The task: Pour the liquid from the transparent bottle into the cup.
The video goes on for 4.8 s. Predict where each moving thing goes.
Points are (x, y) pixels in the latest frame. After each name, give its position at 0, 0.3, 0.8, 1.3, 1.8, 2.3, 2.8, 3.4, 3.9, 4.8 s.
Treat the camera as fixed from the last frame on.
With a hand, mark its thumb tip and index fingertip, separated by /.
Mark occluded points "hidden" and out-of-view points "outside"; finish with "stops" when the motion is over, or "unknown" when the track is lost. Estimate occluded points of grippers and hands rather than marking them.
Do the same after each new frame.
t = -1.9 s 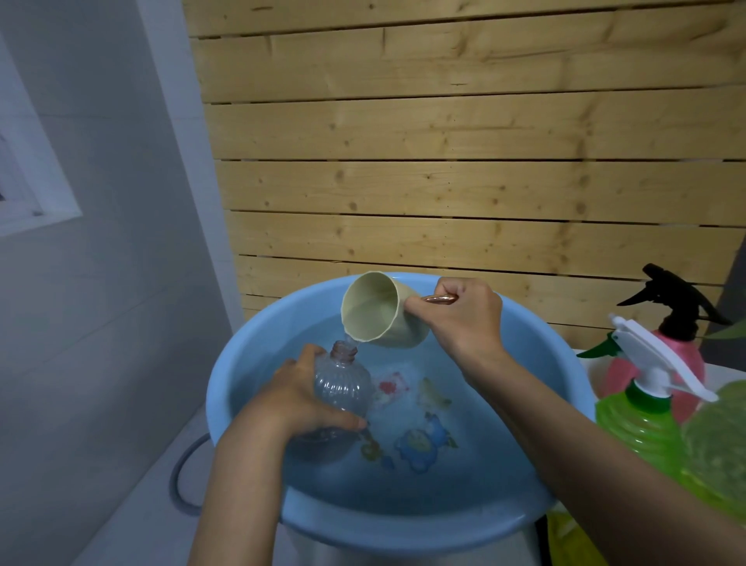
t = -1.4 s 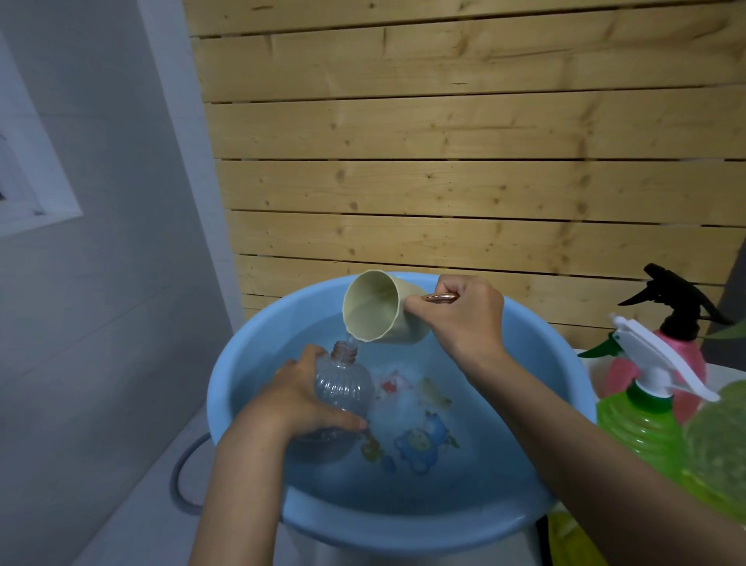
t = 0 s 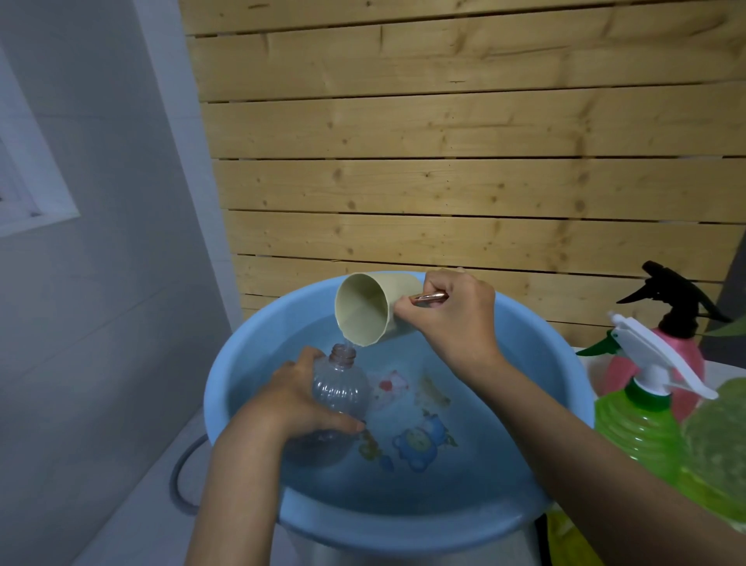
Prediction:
transparent ribbed bottle: (336, 397) (335, 397) (335, 397) (335, 387) (329, 362) (324, 324) (330, 330) (338, 348) (333, 360) (334, 367)
cream cup with metal handle: (377, 307) (375, 307) (373, 304) (372, 285) (387, 283) (418, 327) (417, 347) (412, 346) (402, 314) (391, 300)
left hand: (362, 425)/(332, 355) (361, 427)/(331, 357) (361, 427)/(333, 360) (364, 423)/(332, 351) (366, 379)/(316, 326) (375, 329)/(294, 278) (380, 340)/(310, 285) (382, 353)/(317, 310) (375, 367)/(318, 319) (375, 382)/(322, 340)
right hand: (403, 297)/(438, 311) (401, 296)/(436, 313) (403, 295)/(433, 312) (399, 290)/(427, 309) (406, 290)/(430, 305) (436, 320)/(443, 335) (450, 347)/(444, 348) (448, 323)/(458, 336) (434, 301)/(471, 314) (430, 285)/(454, 308)

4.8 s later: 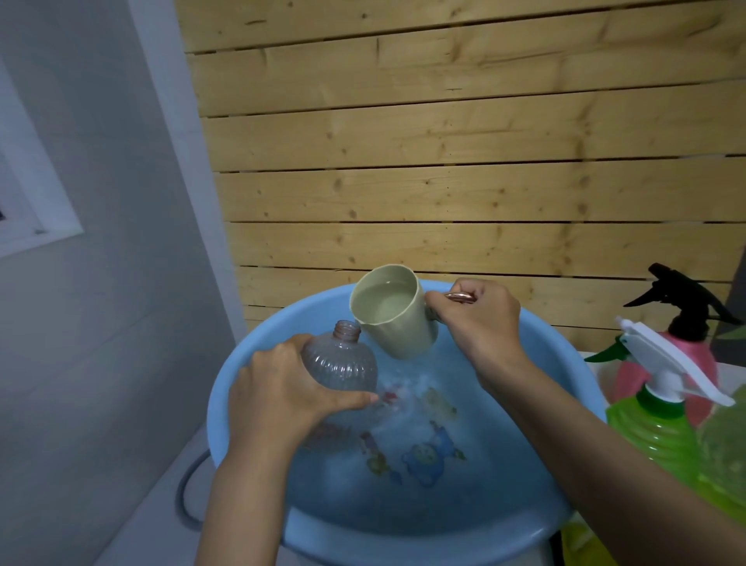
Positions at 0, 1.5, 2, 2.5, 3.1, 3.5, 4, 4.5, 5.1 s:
transparent ribbed bottle: (338, 379) (340, 386) (340, 388) (341, 388) (341, 389) (342, 391) stops
cream cup with metal handle: (394, 310) (394, 308) (393, 307) (392, 305) (392, 302) (390, 304) (394, 298) stops
left hand: (380, 394)/(326, 352) (383, 399)/(331, 352) (382, 402)/(332, 354) (383, 402)/(333, 353) (382, 404)/(332, 361) (384, 407)/(333, 363) (384, 406)/(333, 361) (384, 407)/(335, 364) (381, 415)/(339, 356)
right hand: (433, 294)/(459, 317) (427, 286)/(455, 310) (426, 286)/(452, 310) (426, 285)/(456, 310) (425, 284)/(453, 309) (423, 285)/(452, 309) (425, 282)/(454, 306) stops

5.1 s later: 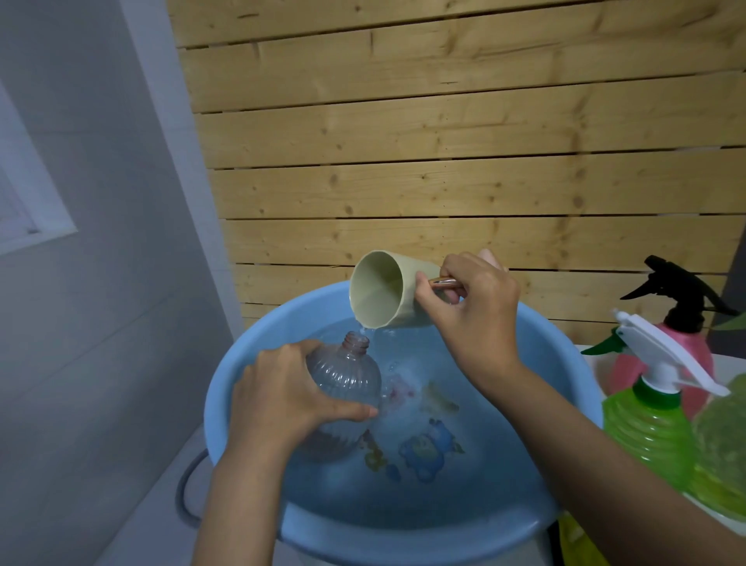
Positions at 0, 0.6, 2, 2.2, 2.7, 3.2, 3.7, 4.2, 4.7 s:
transparent ribbed bottle: (343, 391) (344, 394) (345, 378) (341, 368) (340, 352) (337, 352) (342, 353) (370, 351) (461, 360)
cream cup with metal handle: (393, 289) (393, 289) (409, 270) (414, 292) (408, 348) (397, 361) (396, 373) (414, 392) (414, 392)
left hand: (379, 410)/(336, 352) (377, 415)/(337, 353) (385, 389)/(338, 343) (381, 375)/(332, 333) (386, 356)/(324, 303) (378, 354)/(320, 301) (388, 357)/(326, 299) (415, 357)/(357, 298) (530, 393)/(441, 294)
right hand: (423, 272)/(451, 300) (422, 272)/(450, 299) (439, 258)/(456, 288) (441, 282)/(449, 300) (439, 354)/(431, 340) (422, 342)/(437, 356) (417, 358)/(430, 353) (424, 396)/(382, 309) (459, 450)/(462, 304)

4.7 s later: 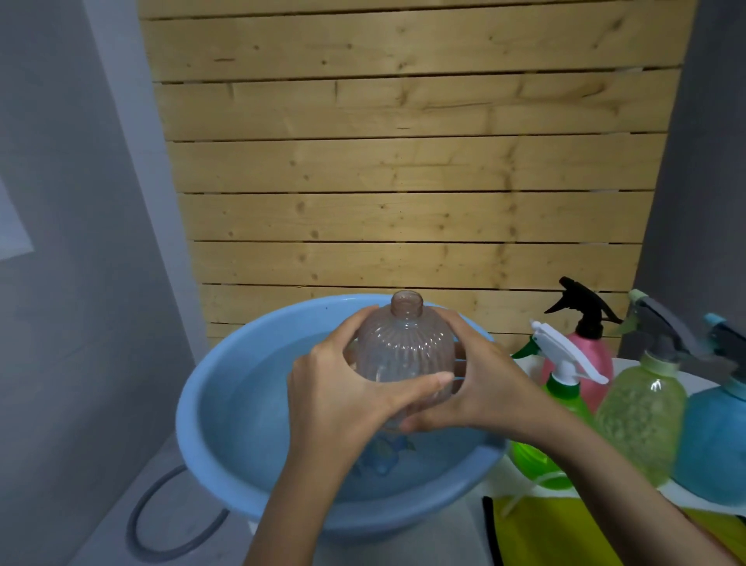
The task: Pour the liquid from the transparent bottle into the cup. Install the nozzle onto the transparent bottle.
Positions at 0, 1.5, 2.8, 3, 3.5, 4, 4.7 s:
transparent ribbed bottle: (404, 359) (411, 377) (454, 381) stops
orange spray nozzle with tube: hidden hidden (656, 523) (657, 523) (658, 514) (617, 416) (619, 327)
left hand: (453, 380)/(389, 306) (469, 374)/(395, 318) (512, 375)/(435, 319) (517, 378)/(435, 320) (504, 377)/(434, 324) (502, 380)/(444, 328) (502, 383)/(443, 330)
right hand: (403, 434)/(407, 315) (480, 421)/(479, 369) (681, 536)/(666, 492) (701, 526)/(669, 477) (685, 517)/(650, 459) (629, 429)/(610, 396) (635, 333)/(627, 327)

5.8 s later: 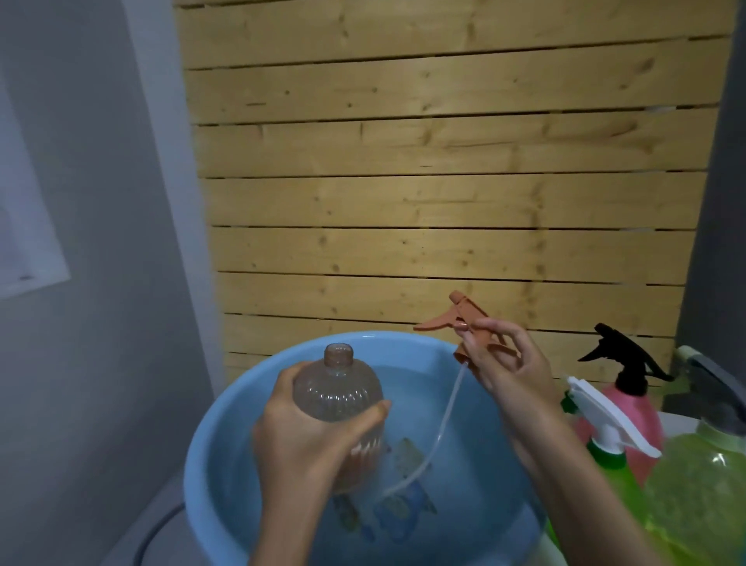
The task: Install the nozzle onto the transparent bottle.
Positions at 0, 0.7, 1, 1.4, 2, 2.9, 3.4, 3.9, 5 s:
transparent ribbed bottle: (340, 414) (351, 431) (344, 433) (346, 435) (354, 437) (354, 442) (356, 437) stops
orange spray nozzle with tube: (467, 321) (451, 305) (459, 276) (460, 245) (387, 297) (346, 336) (355, 331) (353, 332) (361, 339)
left hand: (392, 400)/(327, 364) (400, 422)/(336, 379) (394, 423)/(329, 381) (398, 432)/(330, 382) (403, 433)/(342, 383) (405, 428)/(341, 386) (409, 426)/(344, 383) stops
right hand: (461, 332)/(472, 323) (448, 340)/(454, 348) (447, 314)/(480, 333) (440, 298)/(496, 319) (390, 335)/(388, 316) (358, 373)/(351, 359) (334, 385)/(379, 333) (343, 380)/(343, 371) (336, 393)/(361, 368)

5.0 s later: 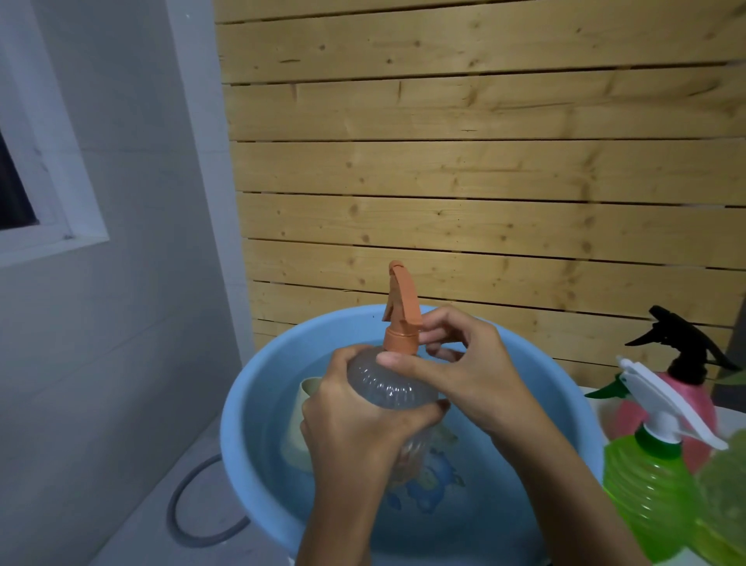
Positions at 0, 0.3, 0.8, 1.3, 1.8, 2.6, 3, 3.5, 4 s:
transparent ribbed bottle: (394, 406) (396, 408) (402, 409) (401, 407) (403, 403) (486, 373) (647, 284) (607, 294) (627, 342)
orange spray nozzle with tube: (402, 305) (403, 306) (412, 308) (423, 307) (426, 305) (490, 267) (622, 170) (621, 197) (627, 262)
left hand: (448, 398)/(383, 350) (449, 398)/(382, 352) (451, 398)/(385, 348) (444, 398)/(380, 352) (437, 396)/(382, 351) (514, 362)/(434, 320) (607, 378)/(529, 261) (563, 363)/(525, 285) (546, 360)/(519, 300)
right hand: (375, 358)/(400, 335) (393, 355)/(415, 346) (395, 346)/(379, 337) (378, 347)/(396, 337) (381, 341)/(391, 342) (416, 305)/(444, 311) (539, 210)/(537, 227) (585, 220)/(588, 221) (600, 281)/(606, 298)

